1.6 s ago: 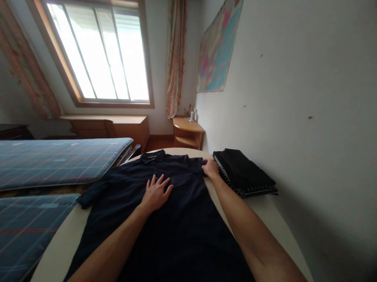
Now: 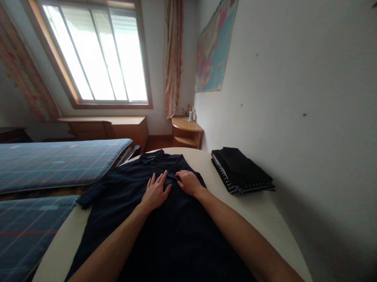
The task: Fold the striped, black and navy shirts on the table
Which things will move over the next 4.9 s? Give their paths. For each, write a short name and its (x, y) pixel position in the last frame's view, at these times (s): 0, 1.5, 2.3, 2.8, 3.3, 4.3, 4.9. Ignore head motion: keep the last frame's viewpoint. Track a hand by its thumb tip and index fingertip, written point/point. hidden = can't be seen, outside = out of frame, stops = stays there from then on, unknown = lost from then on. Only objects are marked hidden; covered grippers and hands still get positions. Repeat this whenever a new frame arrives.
navy polo shirt: (161, 216) (168, 220) (163, 213) (163, 213) (163, 217) (163, 219) (160, 222)
left hand: (170, 185)/(166, 171) (180, 194)/(178, 177) (181, 197)/(183, 183) (178, 189)/(178, 179) (177, 193)/(180, 177) (180, 193)/(184, 180) (176, 181)/(181, 171)
right hand: (177, 179)/(175, 177) (185, 209)/(185, 189) (177, 167)/(181, 164) (178, 169)/(184, 161) (186, 173)/(186, 170) (206, 178)/(207, 173) (185, 181)/(183, 176)

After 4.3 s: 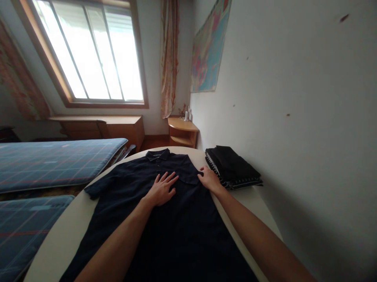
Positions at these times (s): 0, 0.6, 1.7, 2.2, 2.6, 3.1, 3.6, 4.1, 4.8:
navy polo shirt: (158, 214) (154, 215) (150, 217) (149, 218) (147, 220) (146, 221) (146, 220) (152, 218) (151, 207)
left hand: (174, 189)/(179, 177) (170, 178)/(175, 168) (164, 177)/(168, 174) (163, 178)/(166, 176) (163, 180)/(165, 176) (161, 180)/(165, 175) (160, 183)/(166, 175) (166, 186)/(171, 177) (167, 186)/(172, 177)
right hand: (199, 174)/(201, 170) (179, 178)/(177, 173) (171, 210)/(167, 199) (173, 222)/(165, 224) (173, 236)/(168, 238) (170, 256)/(162, 258) (158, 267)/(158, 217) (180, 186)/(180, 185) (181, 153)/(179, 153)

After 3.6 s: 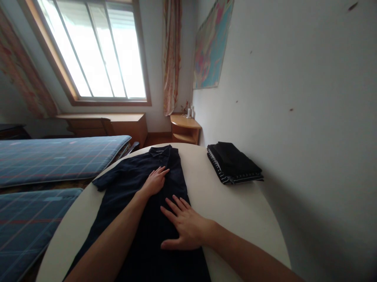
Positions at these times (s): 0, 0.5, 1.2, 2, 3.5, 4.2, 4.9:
navy polo shirt: (150, 211) (155, 208) (154, 197) (154, 197) (180, 199) (179, 205) (179, 205)
left hand: (163, 178)/(169, 170) (169, 180)/(174, 172) (170, 180)/(175, 172) (169, 180)/(173, 171) (190, 173)/(190, 167) (199, 251)/(215, 229) outside
right hand: (161, 251)/(160, 208) (182, 180)/(181, 179) (183, 149)/(181, 149) (174, 155)/(175, 156) (193, 190)/(195, 177) (200, 195)/(200, 182) (192, 184)/(193, 174)

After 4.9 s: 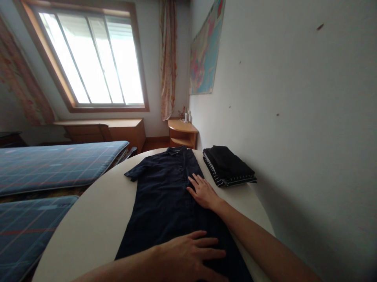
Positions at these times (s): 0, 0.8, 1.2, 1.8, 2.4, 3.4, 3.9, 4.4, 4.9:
left hand: outside outside/(236, 276) outside (130, 183)/(123, 179) (128, 168)/(128, 166) (141, 191)/(146, 184) (139, 190)/(144, 187) (140, 192)/(148, 190) (145, 186)/(143, 190)
right hand: (188, 188)/(189, 178) (187, 184)/(188, 179) (190, 173)/(192, 175) (189, 176)/(190, 171) (189, 176)/(190, 172) (185, 175)/(185, 173) (169, 169)/(171, 172) (155, 170)/(154, 168) (148, 170)/(147, 167)

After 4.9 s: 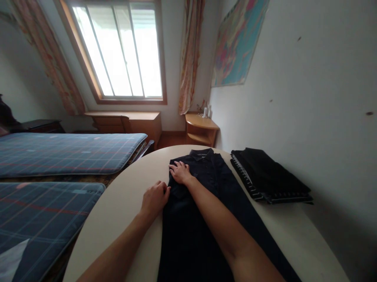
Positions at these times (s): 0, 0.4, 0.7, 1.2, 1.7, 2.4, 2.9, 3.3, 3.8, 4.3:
left hand: (168, 187)/(166, 191) (169, 190)/(172, 185) (169, 191)/(173, 186) (170, 193)/(176, 188) (168, 189)/(170, 184) (168, 191)/(175, 184) (166, 187)/(166, 185) (165, 186)/(165, 187) (171, 192)/(171, 187) (183, 193)/(184, 192)
right hand: (170, 169)/(169, 166) (175, 162)/(171, 161) (174, 164)/(172, 161) (169, 169)/(168, 164) (183, 169)/(188, 166) (186, 169)/(183, 168) (170, 172)/(170, 165) (169, 167)/(173, 165) (176, 174)/(173, 163) unknown

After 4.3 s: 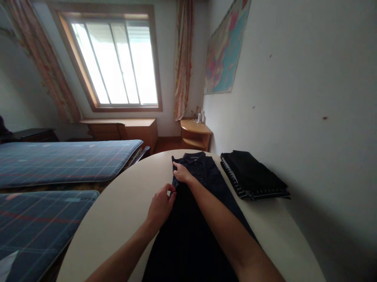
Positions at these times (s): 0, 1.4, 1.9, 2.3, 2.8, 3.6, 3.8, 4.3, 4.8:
navy polo shirt: (199, 215) (207, 217) (208, 220) (208, 221) (208, 222) (210, 223) stops
left hand: (173, 193)/(174, 193) (200, 198)/(200, 186) (183, 240)/(200, 250) (187, 248)/(198, 257) (185, 259)/(194, 266) (191, 281)/outside outside outside (202, 244)/(210, 219)

